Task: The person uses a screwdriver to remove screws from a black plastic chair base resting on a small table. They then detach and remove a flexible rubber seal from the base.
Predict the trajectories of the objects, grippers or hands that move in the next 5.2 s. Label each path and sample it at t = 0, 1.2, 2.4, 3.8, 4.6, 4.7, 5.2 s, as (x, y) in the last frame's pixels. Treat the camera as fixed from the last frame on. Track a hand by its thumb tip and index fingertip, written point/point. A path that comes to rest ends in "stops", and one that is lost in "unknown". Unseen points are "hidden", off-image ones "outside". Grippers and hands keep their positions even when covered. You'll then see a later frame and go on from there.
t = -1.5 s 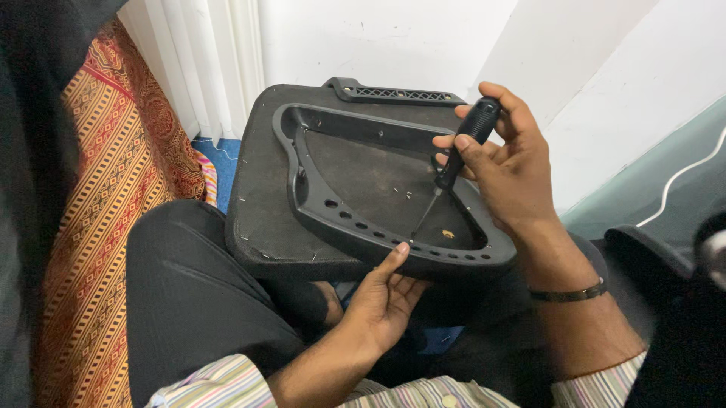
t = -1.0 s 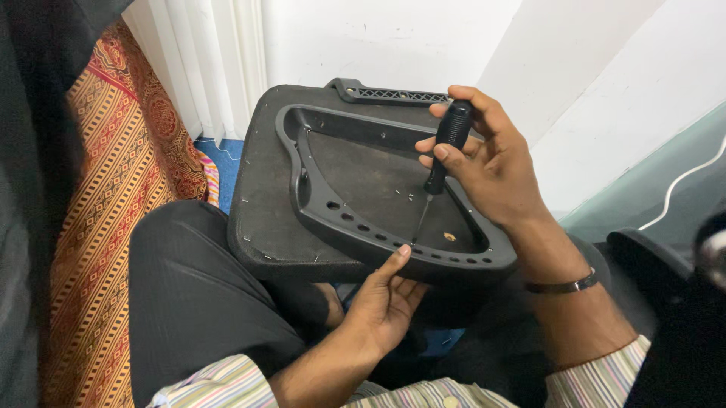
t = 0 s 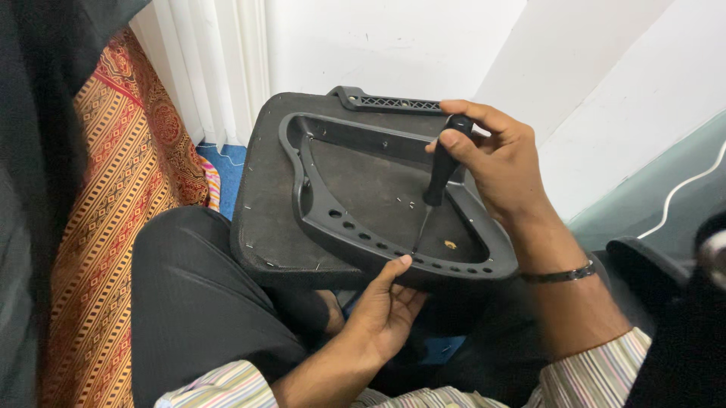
black-handled screwdriver: (440, 181) (432, 184) (442, 178) (435, 179) (484, 152) (491, 148) (568, 157)
left hand: (405, 260)/(412, 263) (423, 176)/(443, 161) (462, 193)/(440, 162) (452, 191)/(420, 170) (426, 237)/(426, 210) (426, 220)/(430, 208) (408, 199)/(408, 183)
right hand: (446, 134)/(437, 110) (450, 139)/(434, 119) (462, 145)/(457, 115) (447, 146)/(445, 105) (524, 99)/(531, 62) (535, 95)/(544, 59) (600, 99)/(611, 67)

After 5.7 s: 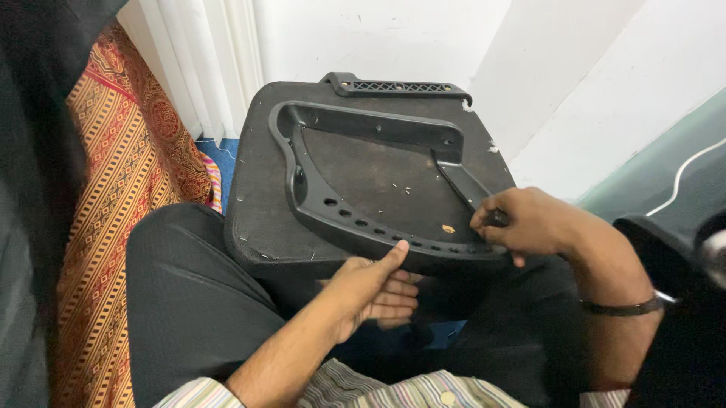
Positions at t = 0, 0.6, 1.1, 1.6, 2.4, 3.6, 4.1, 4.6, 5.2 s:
black-handled screwdriver: (497, 219) (448, 244) (456, 199) (455, 179) (447, 183) (436, 182) (443, 182) (431, 186) (429, 188)
left hand: (405, 242)/(411, 285) (341, 194)/(361, 214) (385, 246)/(369, 232) (392, 253)/(368, 237) (385, 253)/(362, 236) (380, 258)/(382, 254) (386, 262)/(390, 262) (389, 264)/(391, 267) (386, 264)/(384, 270)
right hand: (482, 234)/(481, 230) (428, 277)/(412, 245) (444, 163)/(446, 123) (458, 133)/(479, 88) (455, 141)/(478, 89) (452, 109)/(450, 100) (481, 115)/(463, 111) (470, 115)/(458, 104) (438, 119)/(447, 102)

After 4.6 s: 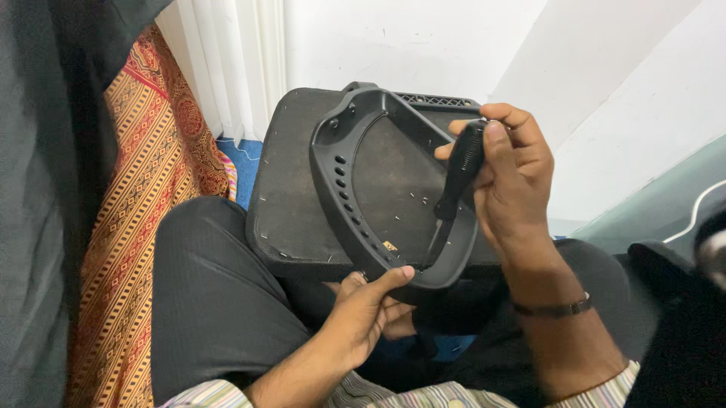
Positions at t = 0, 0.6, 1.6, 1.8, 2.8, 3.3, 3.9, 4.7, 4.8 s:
black-handled screwdriver: (453, 195) (451, 196) (460, 197) (459, 197) (453, 187) (526, 149) (560, 149) (497, 162) (488, 163)
small metal screw: hidden hidden hidden hidden (423, 264) (445, 216) hidden hidden hidden
left hand: (405, 269)/(406, 273) (402, 270)/(398, 276) (404, 269)/(404, 276) (404, 268)/(403, 276) (405, 270)/(409, 274) (407, 289)/(367, 293) (429, 211)/(421, 207) (398, 248)/(365, 258) (393, 246)/(362, 248)
right hand: (496, 127)/(484, 115) (464, 130)/(474, 113) (494, 125)/(477, 111) (510, 137)/(488, 126) (466, 145)/(476, 104) (576, 96)/(604, 60) (620, 106)/(652, 79) (481, 174)/(489, 158) (479, 176)/(487, 165)

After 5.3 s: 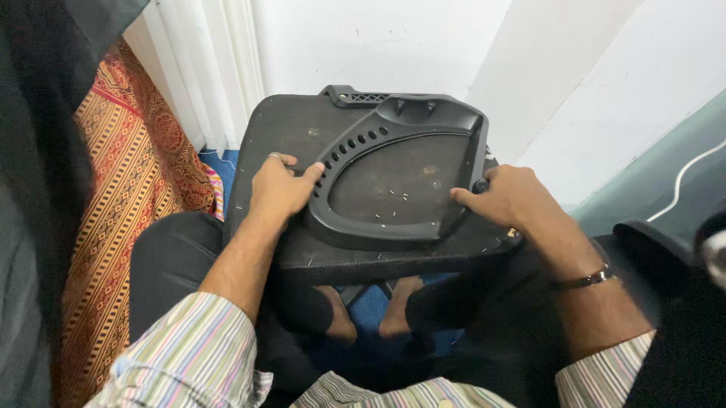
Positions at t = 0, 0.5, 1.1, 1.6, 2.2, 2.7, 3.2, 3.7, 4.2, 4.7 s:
black-handled screwdriver: (481, 186) (485, 149) (463, 156) (429, 167) (430, 168) (429, 170) (424, 161) (413, 171) (423, 170) (416, 169)
left hand: (321, 166)/(289, 161) (358, 220)/(316, 225) (376, 233)/(336, 242) (377, 236)/(348, 246) (376, 236)/(326, 254) (376, 237)/(331, 254) (359, 243)/(345, 273) (421, 163)/(425, 134) (429, 177)/(439, 156) (434, 193)/(431, 167)
right hand: (457, 196)/(490, 192) (509, 92)/(506, 79) (486, 110)/(507, 87) (428, 130)/(450, 92) (437, 136)/(453, 92) (440, 133)/(441, 100) (440, 127)/(451, 90) (430, 132)/(428, 105) (438, 134)/(437, 108) (429, 145)/(423, 101)

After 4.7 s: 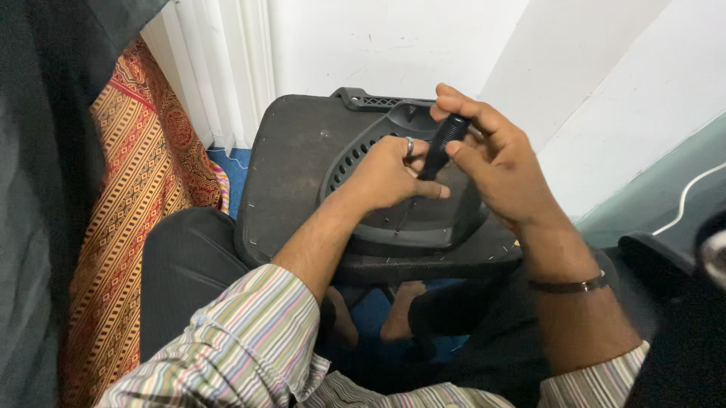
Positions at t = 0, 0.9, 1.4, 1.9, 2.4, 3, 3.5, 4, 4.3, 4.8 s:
black-handled screwdriver: (431, 170) (432, 168) (439, 162) (492, 135) (505, 139) (481, 227) (444, 240) (465, 254) (480, 187) (486, 215)
small metal screw: hidden (397, 233) (397, 233) (397, 233) (397, 233) (397, 233) (391, 229) (410, 196) hidden hidden
left hand: (447, 194)/(445, 170) (441, 193)/(430, 177) (439, 187)/(434, 165) (403, 235)/(393, 226) (393, 211)/(393, 216) (385, 227)/(395, 219) (382, 229)/(389, 217) (405, 195)/(404, 192) (392, 212)/(399, 192) (439, 241)/(444, 271)
right hand: (446, 145)/(441, 102) (451, 136)/(457, 97) (459, 130)/(459, 90) (527, 99)/(533, 55) (544, 106)/(551, 64) (436, 202)/(428, 202) (400, 226)/(400, 231) (416, 193)/(417, 204) (444, 200)/(458, 191) (475, 240)/(478, 217)

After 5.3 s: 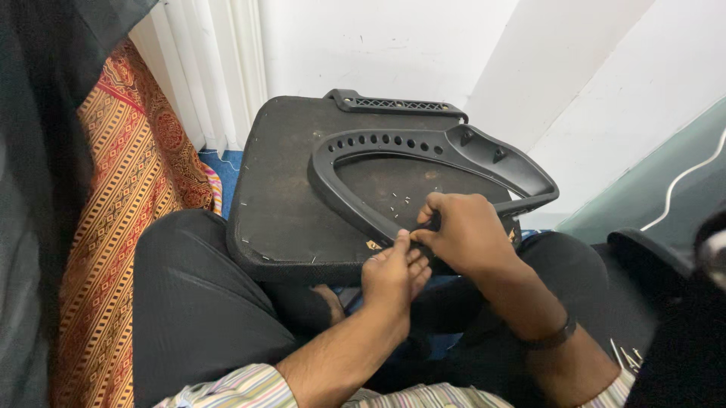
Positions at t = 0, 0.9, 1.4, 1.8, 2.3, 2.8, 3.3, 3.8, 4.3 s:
black-handled screwdriver: (437, 221) (482, 128) (457, 174) (449, 179) (451, 181) (456, 180) (449, 176) stops
black plastic chair frame with holes: (431, 187) (420, 181) (404, 182) stops
left hand: (402, 232)/(416, 248) (383, 227)/(387, 230) (385, 232)/(384, 239) stops
right hand: (415, 236)/(427, 218) (508, 87)/(528, 59) (469, 142)/(483, 114) (455, 153)/(475, 125) (461, 152)/(483, 123) (462, 148)/(491, 127) (455, 150)/(482, 117) (468, 136)/(482, 103) (485, 132)/(480, 119)

